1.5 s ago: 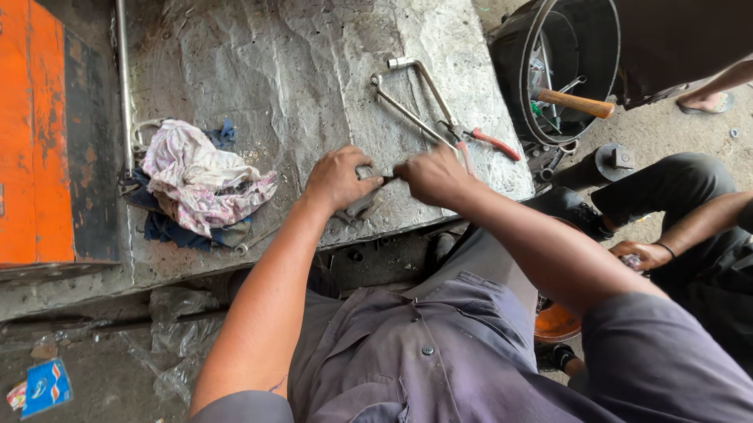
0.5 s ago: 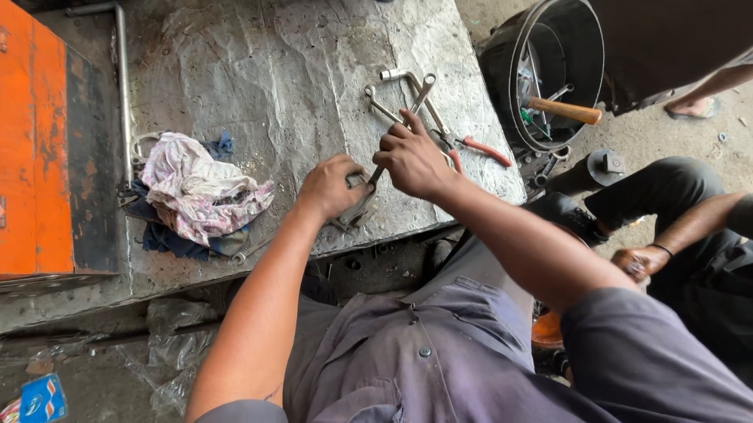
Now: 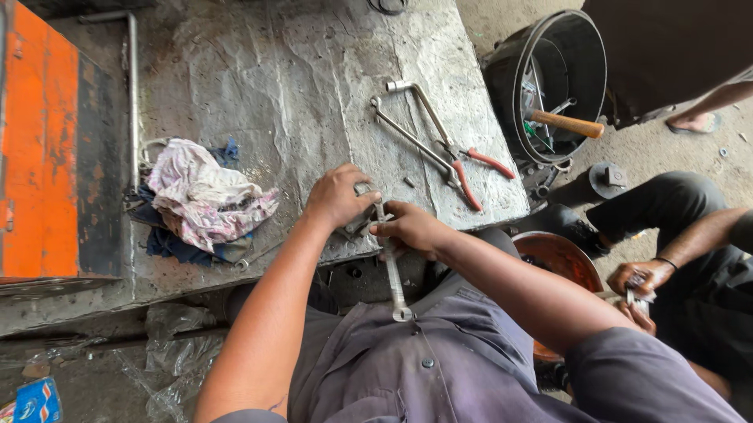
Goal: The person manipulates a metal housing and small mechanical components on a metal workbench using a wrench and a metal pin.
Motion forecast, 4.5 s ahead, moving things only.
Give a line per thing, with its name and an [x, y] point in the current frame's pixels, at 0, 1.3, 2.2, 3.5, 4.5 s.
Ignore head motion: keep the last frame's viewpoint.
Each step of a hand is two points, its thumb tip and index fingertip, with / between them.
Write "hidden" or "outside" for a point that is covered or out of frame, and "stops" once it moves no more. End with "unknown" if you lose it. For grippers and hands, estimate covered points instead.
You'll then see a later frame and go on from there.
steel ring wrench: [391, 261] [411, 192] [408, 195] [409, 201] [409, 202]
left hand: [378, 197]/[367, 184] [356, 177]/[362, 179] [354, 176]/[361, 176] stops
right hand: [373, 227]/[375, 217] [375, 200]/[382, 197] [373, 197]/[382, 192] [372, 200]/[381, 191] [377, 201]/[374, 189]

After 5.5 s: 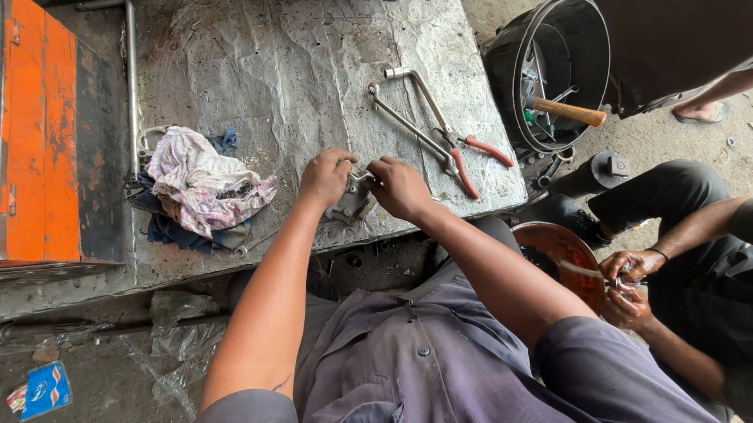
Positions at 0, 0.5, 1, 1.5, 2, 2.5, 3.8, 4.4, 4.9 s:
steel ring wrench: [401, 192] [404, 191] [400, 185] [449, 201] [413, 238] [411, 244] [400, 222] [408, 173] [387, 249]
left hand: [346, 162]/[353, 161] [345, 161]/[353, 161] [345, 162]/[352, 163] [331, 155]/[332, 159] [361, 193]/[344, 157] [361, 181]/[337, 159] [354, 191]/[358, 183] [362, 188]/[358, 182] [363, 192]/[354, 172]
right hand: [370, 186]/[372, 178] [369, 188]/[373, 173] [372, 174]/[377, 171] [424, 169]/[428, 169] [392, 186]/[386, 196] [384, 222]/[382, 227] [380, 223]/[380, 215] [397, 180]/[397, 179] [363, 228]/[362, 220]

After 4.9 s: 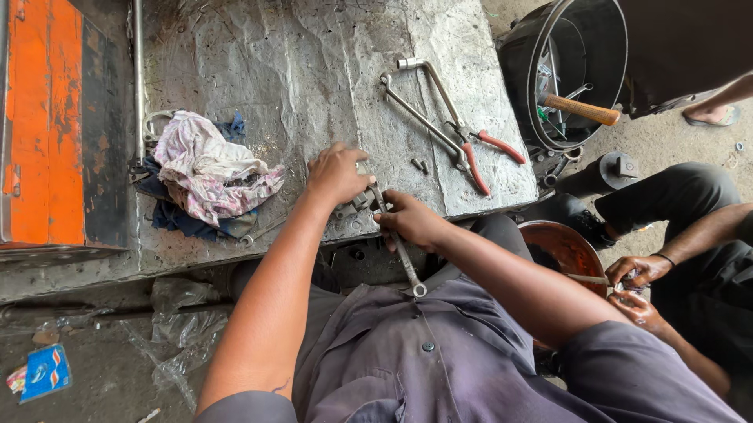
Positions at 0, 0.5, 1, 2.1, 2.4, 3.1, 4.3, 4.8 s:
steel ring wrench: [397, 240] [427, 148] [377, 245] [423, 177] [408, 226] [415, 196] [404, 161] [404, 161]
L-shaped socket wrench: [442, 90] [442, 90] [442, 90] [442, 90] [442, 90] [442, 90] [440, 84] [433, 105]
left hand: [373, 181]/[365, 159] [375, 181]/[372, 163] [375, 186]/[370, 165] [368, 174]/[367, 165] [368, 166]/[363, 162] [369, 178]/[367, 169] [363, 165]/[360, 157] [376, 159]/[345, 108]
right hand: [373, 217]/[372, 210] [401, 161]/[391, 169] [367, 209]/[362, 209] [397, 189]/[402, 186] [384, 196]/[392, 216] [384, 200]/[395, 216] [447, 107]/[446, 104] [445, 139]/[455, 143]

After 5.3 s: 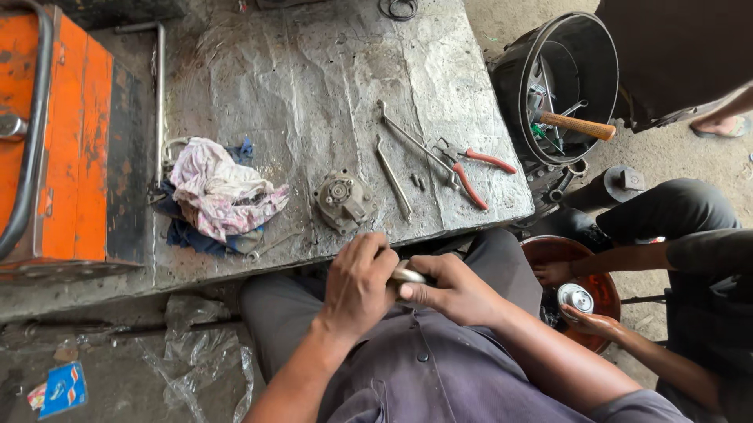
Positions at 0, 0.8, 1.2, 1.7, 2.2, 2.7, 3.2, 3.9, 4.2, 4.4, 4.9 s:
L-shaped socket wrench: [407, 276] [495, 247] [414, 256] [414, 229] [357, 156] [352, 156] [339, 184] [375, 167] [349, 175] [361, 172] [371, 170]
left hand: [404, 272]/[389, 269] [302, 263]/[288, 281] [407, 266]/[388, 275] [425, 251]/[407, 254] [384, 172]/[382, 145] [377, 168]/[368, 150] [356, 185]/[347, 171] [364, 178]/[356, 190] [364, 173]/[353, 166] [373, 180]/[368, 176] [366, 179]/[363, 187]
right hand: [400, 300]/[401, 287] [571, 249]/[532, 257] [479, 216]/[448, 249] [455, 189]/[431, 215] [329, 149]/[341, 136] [331, 138]/[321, 110] [319, 168]/[326, 162] [357, 140]/[369, 148] [341, 178]/[322, 164] [365, 179]/[355, 181] [377, 141]/[355, 150]

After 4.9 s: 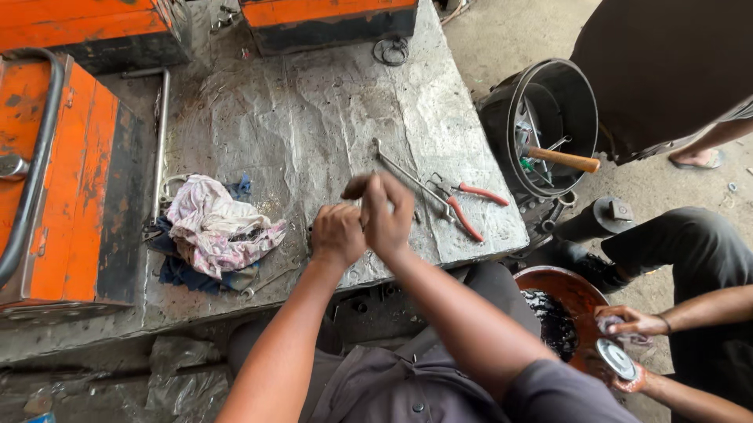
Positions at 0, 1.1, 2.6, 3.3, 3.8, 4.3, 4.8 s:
L-shaped socket wrench: [366, 211] [357, 198] [347, 205] [362, 188] [321, 224] [359, 196] [349, 189]
left hand: [362, 216]/[359, 224] [378, 224]/[363, 217] [366, 209]/[356, 206] [374, 219]/[361, 215] [356, 190]/[355, 186] [371, 222]/[367, 197] [369, 210]/[356, 214]
right hand: [371, 182]/[350, 190] [338, 202]/[347, 206] [347, 192]/[332, 181] [348, 146]/[346, 181] [292, 223]/[305, 217] [364, 158]/[335, 152] [326, 160]/[335, 160]

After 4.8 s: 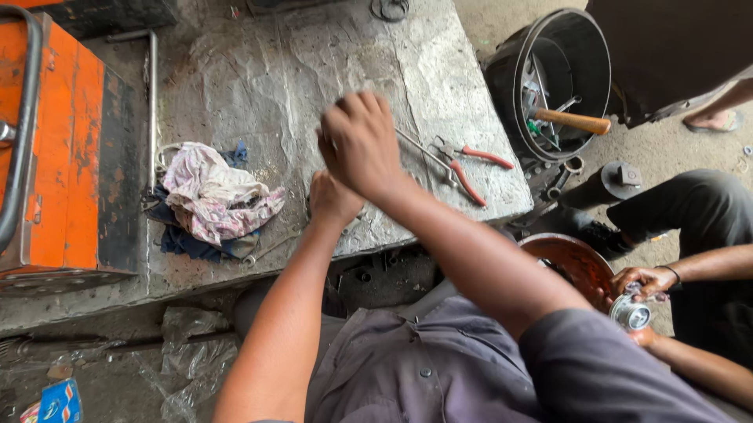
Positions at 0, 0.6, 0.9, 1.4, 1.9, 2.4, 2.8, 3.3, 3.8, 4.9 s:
L-shaped socket wrench: [349, 153] [339, 175] [371, 136] [346, 163] [359, 148] [347, 162] [360, 143] [359, 153] [356, 151] [359, 142]
left hand: [372, 177]/[359, 182] [371, 175]/[347, 152] [373, 187]/[362, 185] [372, 179]/[361, 161] [371, 185]/[354, 178] [371, 177]/[360, 160] [372, 181]/[360, 168] [363, 177]/[359, 180] [362, 190]/[356, 177] [366, 180]/[355, 169]
right hand: [324, 122]/[333, 121] [312, 172]/[313, 147] [373, 100]/[349, 98] [319, 160]/[340, 154] [374, 118]/[347, 109] [312, 150]/[337, 140] [344, 147]/[329, 102] [365, 121]/[347, 132] [320, 144]/[345, 142] [361, 115]/[341, 104]

